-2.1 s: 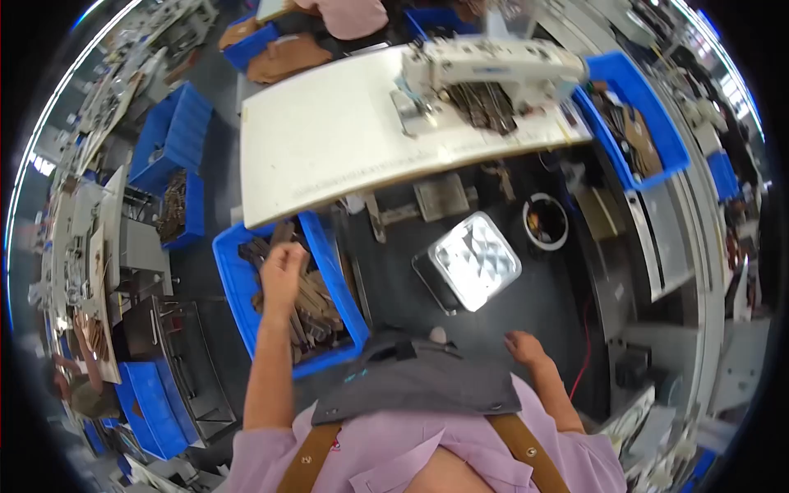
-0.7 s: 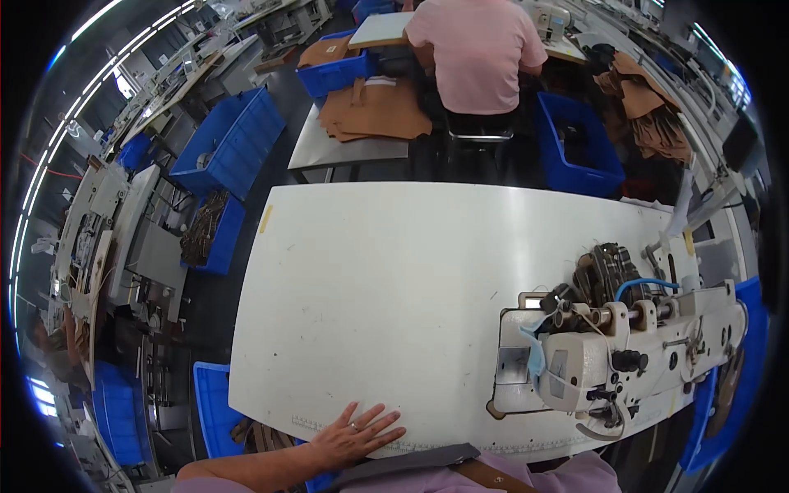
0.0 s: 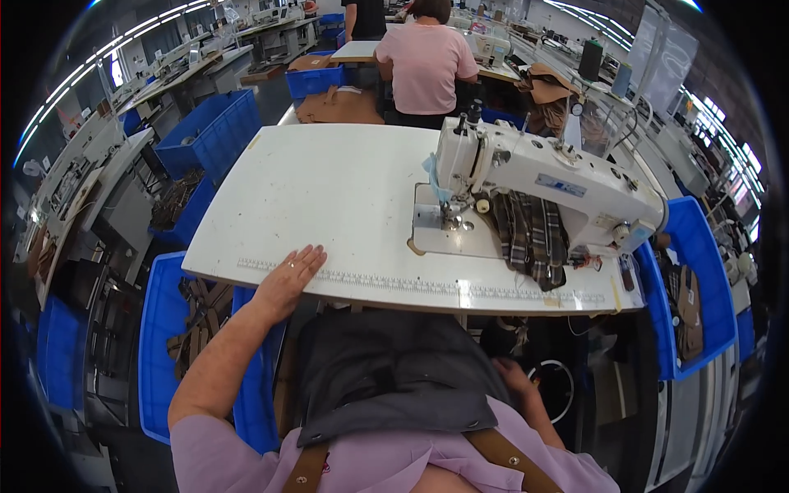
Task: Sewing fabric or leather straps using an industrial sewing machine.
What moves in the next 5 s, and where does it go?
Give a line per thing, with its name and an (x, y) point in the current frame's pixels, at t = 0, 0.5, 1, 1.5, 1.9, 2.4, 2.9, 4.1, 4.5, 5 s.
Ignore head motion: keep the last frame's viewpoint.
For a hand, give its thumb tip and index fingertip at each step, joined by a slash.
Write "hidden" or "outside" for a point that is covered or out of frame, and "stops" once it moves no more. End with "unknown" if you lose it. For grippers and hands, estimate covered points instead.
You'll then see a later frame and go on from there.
plaid fabric zipper strip: hidden hidden hidden (555, 246) (460, 294) (431, 287) (429, 289) (427, 288) (428, 278) (429, 249)
left hand: (295, 284)/(323, 255) (288, 282)/(320, 251) (284, 289)/(310, 258) (317, 305)/(328, 262) (455, 267)/(463, 266) (436, 257)/(423, 217) (434, 253)/(436, 227) (432, 255)/(439, 226) (431, 258)/(440, 230) (434, 263)/(440, 235)
right hand: (492, 361)/(493, 357) (535, 286)/(537, 277) (535, 267)/(549, 245) (558, 252)/(561, 244) (457, 355)/(458, 346) (447, 271)/(449, 243) (446, 262)/(450, 236) (445, 260)/(451, 230) stops

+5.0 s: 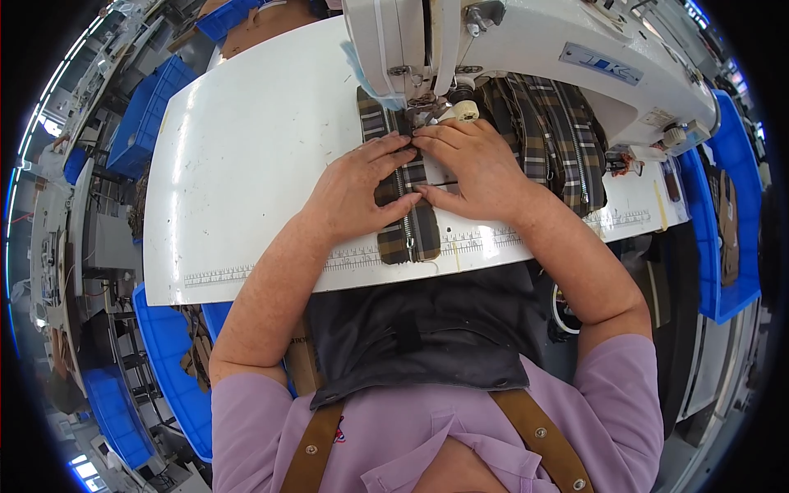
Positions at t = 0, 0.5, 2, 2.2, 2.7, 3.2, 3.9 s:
plaid fabric zipper strip: (397, 179) (388, 132) (388, 240) (384, 244) (398, 233) (405, 230) (395, 165)
left hand: (409, 197)/(409, 153) (408, 192)/(409, 158) (389, 148)/(381, 135) (392, 168)/(393, 143) (402, 157)/(403, 133) (406, 173)/(404, 133) (410, 173)/(405, 139)
right hand: (427, 187)/(423, 142) (426, 185)/(423, 141) (428, 191)/(414, 166) (427, 190)/(418, 161) (427, 174)/(421, 140) stops

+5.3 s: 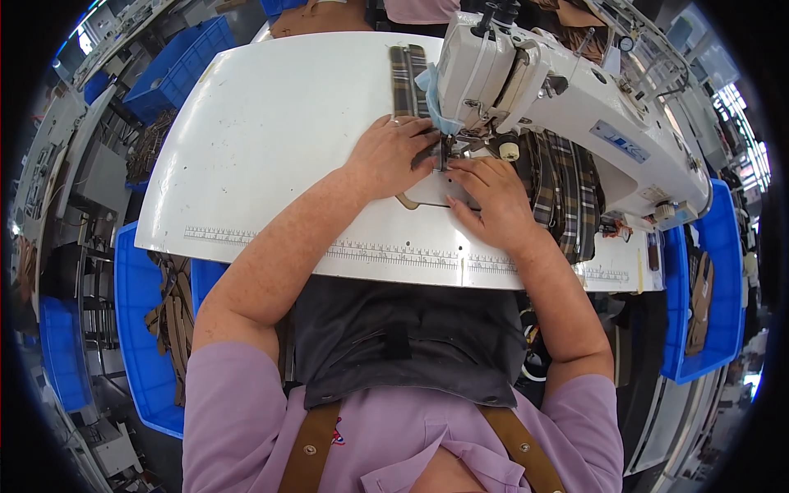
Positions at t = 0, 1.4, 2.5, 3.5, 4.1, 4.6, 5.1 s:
plaid fabric zipper strip: (412, 94) (241, 120) stops
plaid fabric zipper strip: hidden (537, 256) (411, 244) (423, 199) (421, 148) (424, 119) (415, 102)
left hand: (428, 158)/(430, 136) (490, 195)/(488, 190) (431, 187)/(433, 161) (432, 191)/(435, 159) (431, 187)/(432, 165) (427, 173)/(431, 155) (424, 152)/(422, 134)
right hand: (454, 201)/(454, 174) (546, 238)/(549, 224) (438, 214)/(449, 173) (441, 207)/(450, 166) unknown

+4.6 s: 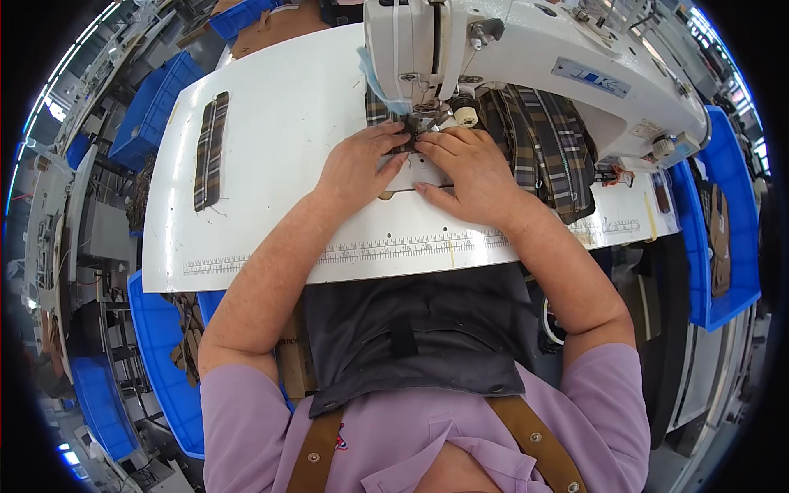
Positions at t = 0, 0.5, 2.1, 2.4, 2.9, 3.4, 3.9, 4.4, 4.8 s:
plaid fabric zipper strip: (386, 105) (372, 89) (402, 236) (403, 235) (401, 234) (400, 233) (401, 215) (396, 169) (389, 130)
left hand: (402, 158)/(403, 138) (394, 137)/(390, 119) (413, 223)/(410, 157) (413, 220)/(406, 145) (410, 208)/(405, 141) (410, 202)/(407, 140) (412, 198)/(403, 146) stops

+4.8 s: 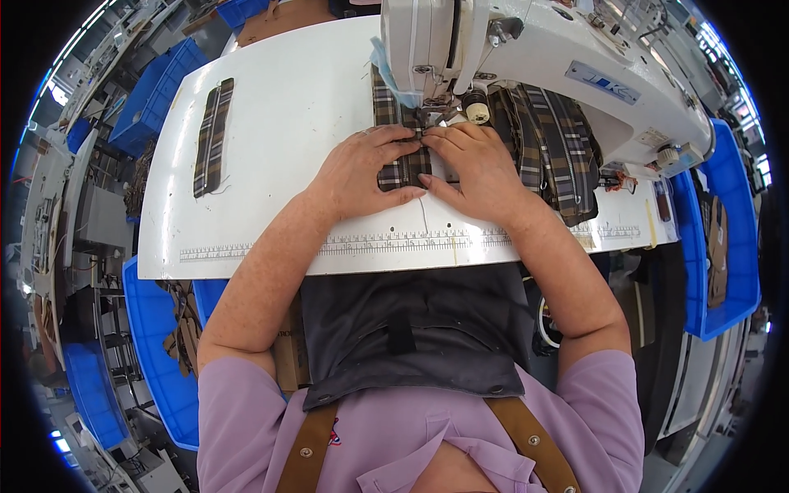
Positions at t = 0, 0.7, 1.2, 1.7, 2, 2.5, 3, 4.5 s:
plaid fabric zipper strip: (397, 123) (380, 79) (316, 83) (217, 125) (239, 94) stops
plaid fabric zipper strip: hidden hidden hidden hidden hidden (569, 165) (435, 241) (402, 231)
left hand: (411, 194)/(411, 145) (404, 129)/(403, 121) (317, 133)/(326, 115) (234, 166)/(228, 145) (237, 142)/(238, 117) (372, 199)/(381, 158) (429, 147)/(403, 116) (408, 157)/(410, 134)
right hand: (427, 180)/(429, 141) (430, 177)/(430, 142) (434, 172)/(432, 140) (440, 171)/(441, 150) (528, 136)/(547, 116) (560, 137)/(580, 119) (447, 277)/(442, 247) (422, 178)/(428, 144)

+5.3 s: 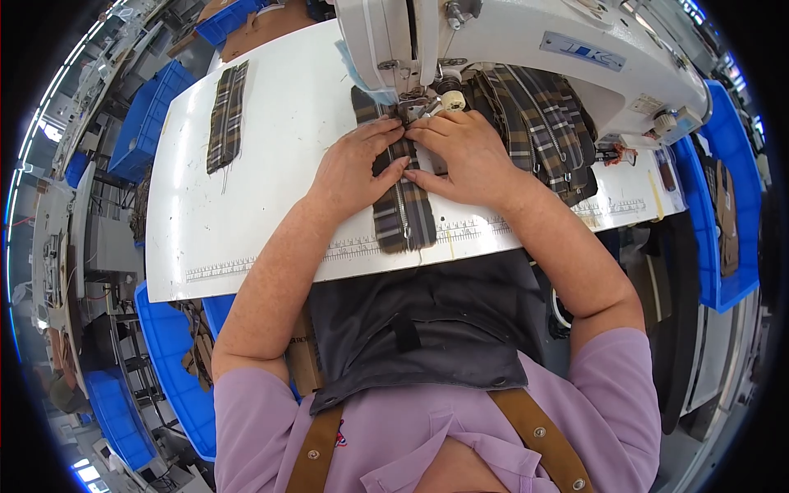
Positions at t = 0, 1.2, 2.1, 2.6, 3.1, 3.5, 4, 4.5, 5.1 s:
plaid fabric zipper strip: (393, 173) (365, 85) (399, 233) (396, 225) (396, 192) (389, 159) (378, 119) (364, 84) (320, 71)
left hand: (403, 163)/(398, 133) (385, 131)/(389, 115) (395, 151)/(393, 135) (401, 149)/(395, 128) (399, 156)/(398, 128) (398, 159)/(397, 130) (400, 160)/(397, 131) (390, 132)/(394, 115) (308, 124)/(318, 111)
right hand: (412, 174)/(414, 136) (413, 171)/(416, 136) (423, 169)/(416, 148) (416, 163)/(416, 135) (415, 168)/(414, 136) (415, 169)/(414, 135) (419, 168)/(416, 134) (416, 166)/(417, 135) (522, 90)/(537, 74)

